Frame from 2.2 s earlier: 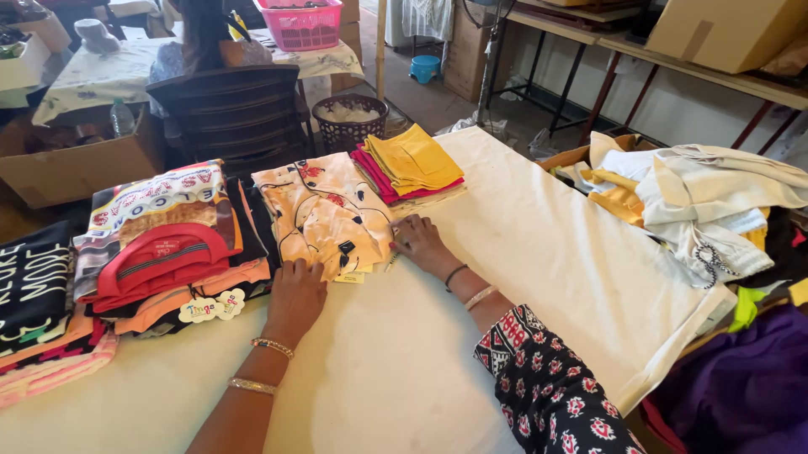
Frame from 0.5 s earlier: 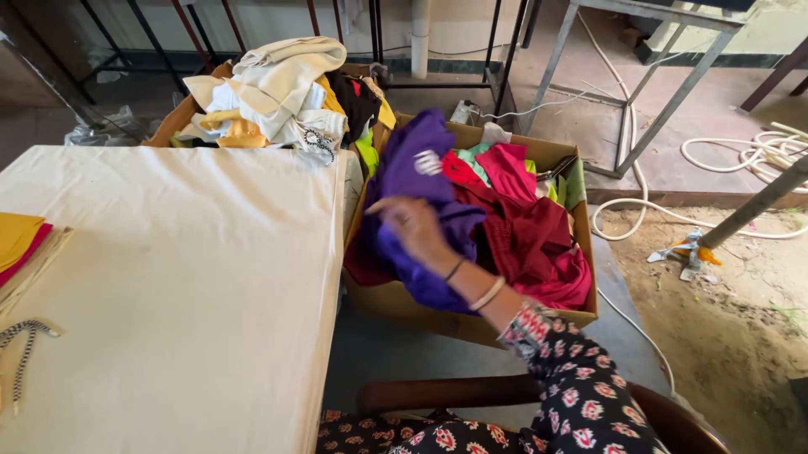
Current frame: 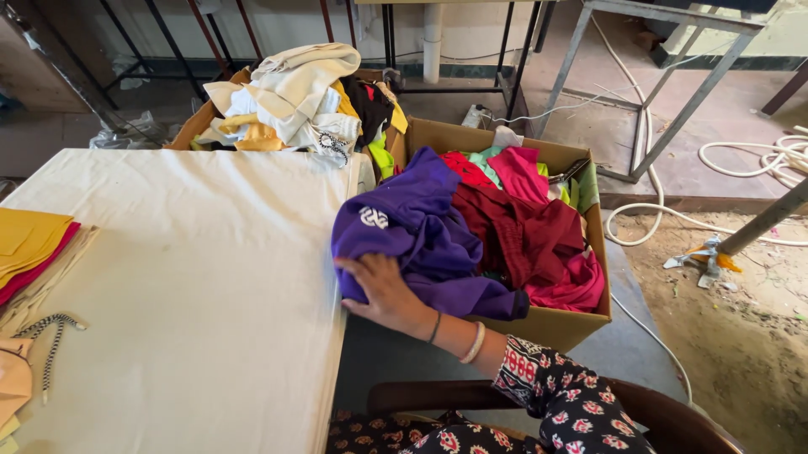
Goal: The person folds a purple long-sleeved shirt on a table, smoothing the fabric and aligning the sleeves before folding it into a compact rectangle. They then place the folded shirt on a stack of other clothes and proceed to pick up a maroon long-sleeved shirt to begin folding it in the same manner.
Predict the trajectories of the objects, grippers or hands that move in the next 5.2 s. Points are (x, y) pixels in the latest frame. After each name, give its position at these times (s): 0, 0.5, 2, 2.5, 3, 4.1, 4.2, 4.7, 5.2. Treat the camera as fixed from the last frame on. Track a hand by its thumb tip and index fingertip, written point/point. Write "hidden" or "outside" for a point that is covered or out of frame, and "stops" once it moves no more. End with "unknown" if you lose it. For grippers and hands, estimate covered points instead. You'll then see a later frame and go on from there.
purple long-sleeved shirt: (417, 240) (413, 234) outside outside outside outside outside outside outside
right hand: (343, 302)/(332, 271) (336, 253)/(345, 238) outside (147, 294)/(111, 288) outside (274, 315)/(248, 287) (264, 310)/(240, 299) (240, 296)/(233, 291) (96, 160)/(111, 157)

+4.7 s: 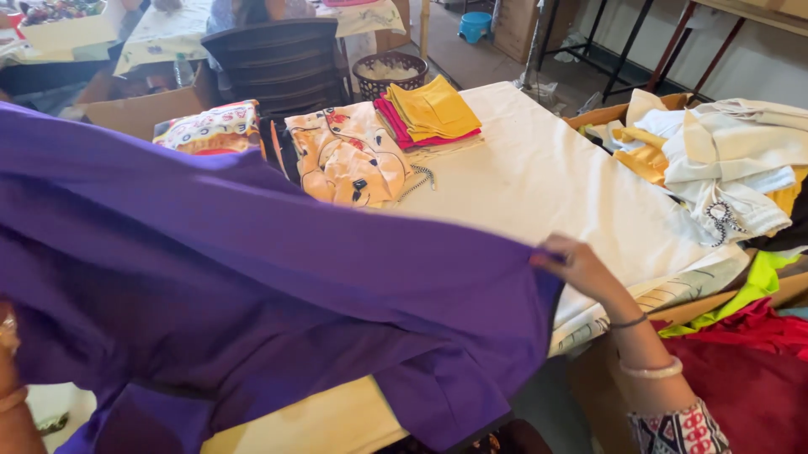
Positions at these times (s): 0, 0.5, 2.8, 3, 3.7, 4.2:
purple long-sleeved shirt: (271, 284) (311, 321) (342, 256) (347, 276) (353, 314) (339, 309)
right hand: (537, 262)/(535, 254) (591, 113)/(597, 117) (624, 46)/(622, 42) (562, 82)/(564, 81) (494, 197)/(520, 162) (493, 179)/(496, 160)

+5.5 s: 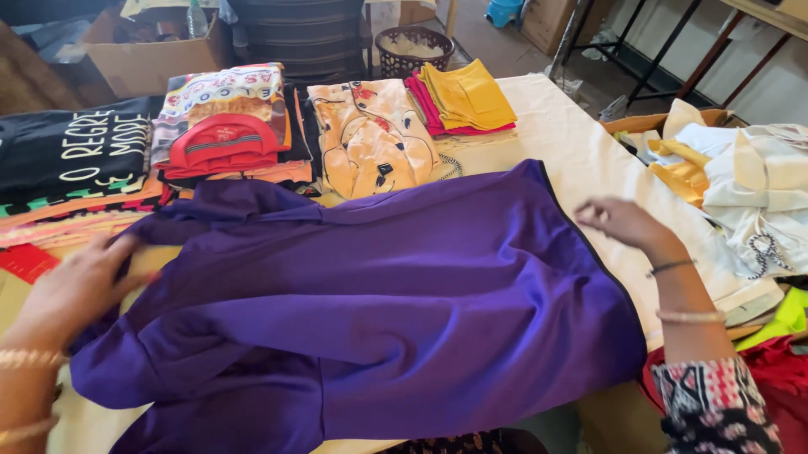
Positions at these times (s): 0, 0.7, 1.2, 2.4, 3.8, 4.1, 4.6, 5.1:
purple long-sleeved shirt: (372, 303) (369, 275) (369, 272) (392, 321) (378, 293) (375, 292) (383, 308) (381, 319)
left hand: (161, 282)/(143, 247) (239, 163)/(239, 162) (248, 172)/(246, 160) (171, 334)/(170, 316) (155, 245)/(140, 236) (197, 256)/(170, 251) (150, 297)/(159, 269) (162, 253)/(148, 244)
right hand: (577, 233)/(573, 219) (522, 160)/(520, 153) (542, 157)/(543, 154) (562, 199)/(563, 189) (554, 166)/(540, 174) (535, 180)/(521, 179) (556, 166)/(544, 175) (563, 167)/(554, 162)

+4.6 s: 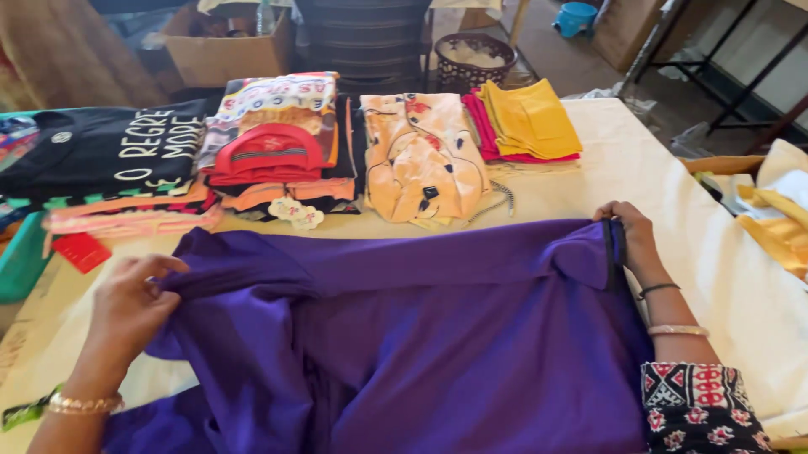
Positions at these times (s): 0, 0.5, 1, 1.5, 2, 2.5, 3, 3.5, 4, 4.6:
purple long-sleeved shirt: (404, 340) (401, 347) (396, 324) (405, 317) (390, 313) (392, 308) (385, 304) (386, 306) (401, 303) (407, 298)
left hand: (177, 301)/(189, 273) (197, 255)/(185, 243) (176, 255)/(174, 263) (206, 274)/(203, 258) (212, 259)/(209, 256) (224, 247)/(221, 241) (220, 238)/(218, 240) (226, 229)/(226, 231) (330, 236)/(324, 230) (408, 273)/(421, 243)
right hand: (613, 206)/(598, 214) (622, 207)/(612, 201) (591, 231)/(596, 227) (603, 233)/(619, 223) (601, 270)/(595, 255) (581, 257)/(574, 234) (616, 230)/(613, 227) (628, 251)/(619, 240) (628, 286)/(634, 259) (687, 312)/(689, 292)

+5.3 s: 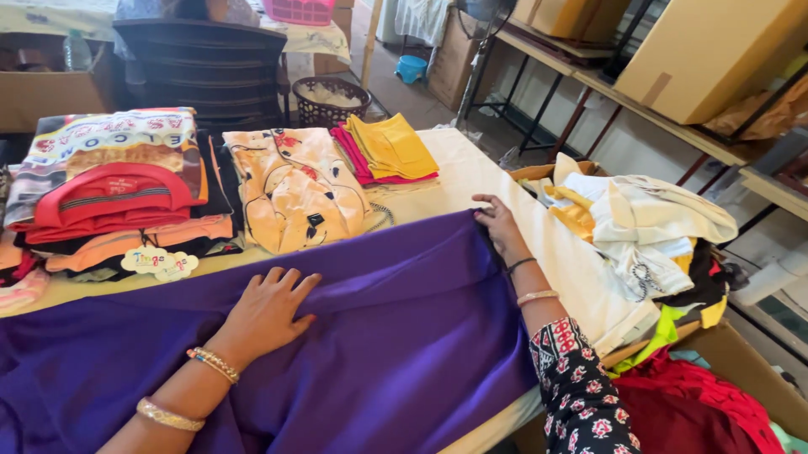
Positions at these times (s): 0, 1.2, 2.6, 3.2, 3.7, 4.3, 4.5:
purple long-sleeved shirt: (303, 340) (326, 320) (316, 274) (364, 319) (408, 337) (340, 283) (393, 306)
left hand: (317, 321)/(320, 273) (195, 229)/(189, 208) outside (171, 266)/(155, 173) (505, 134)/(465, 134) outside outside
right hand: (473, 218)/(471, 199) (509, 145)/(510, 140) (667, 93)/(659, 97) (621, 109)/(641, 89) (529, 210)/(530, 165) (542, 416)/(567, 409) (647, 419)/(640, 406)

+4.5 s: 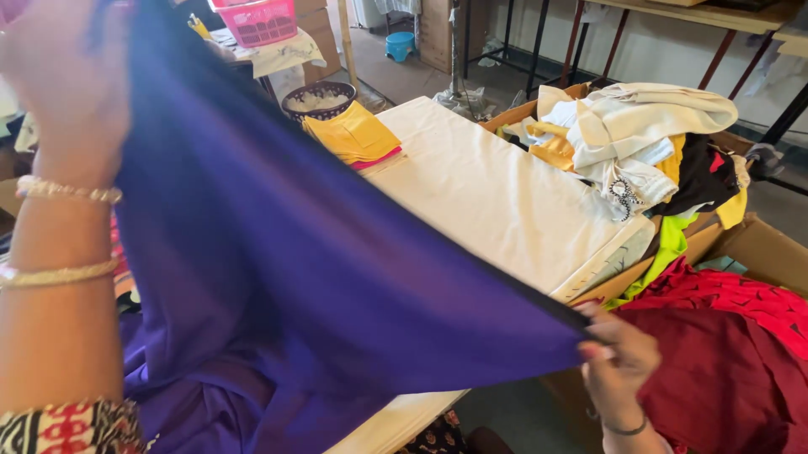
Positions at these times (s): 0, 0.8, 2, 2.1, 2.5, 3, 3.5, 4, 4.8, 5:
purple long-sleeved shirt: (284, 284) (366, 312) (322, 339) (311, 344) (314, 325) (318, 337) (309, 340) (323, 344) (311, 339) (311, 340)
left hand: (118, 27)/(107, 7) (393, 119)/(391, 114) (130, 364)/(128, 342) (94, 319)/(87, 309) (172, 336)/(150, 341) (162, 378)/(115, 372) outside/(102, 431) (158, 337)/(140, 325) (77, 371)/(20, 381) (98, 391)/(60, 382)
right hand: (584, 346)/(589, 336) (576, 294)/(587, 292) (436, 196)/(430, 190) (440, 186)/(431, 184) (443, 186)/(442, 184) (446, 195)/(444, 185) (460, 190)/(450, 188) (453, 191)/(458, 182) (458, 184)/(461, 184) (460, 180)/(464, 182)

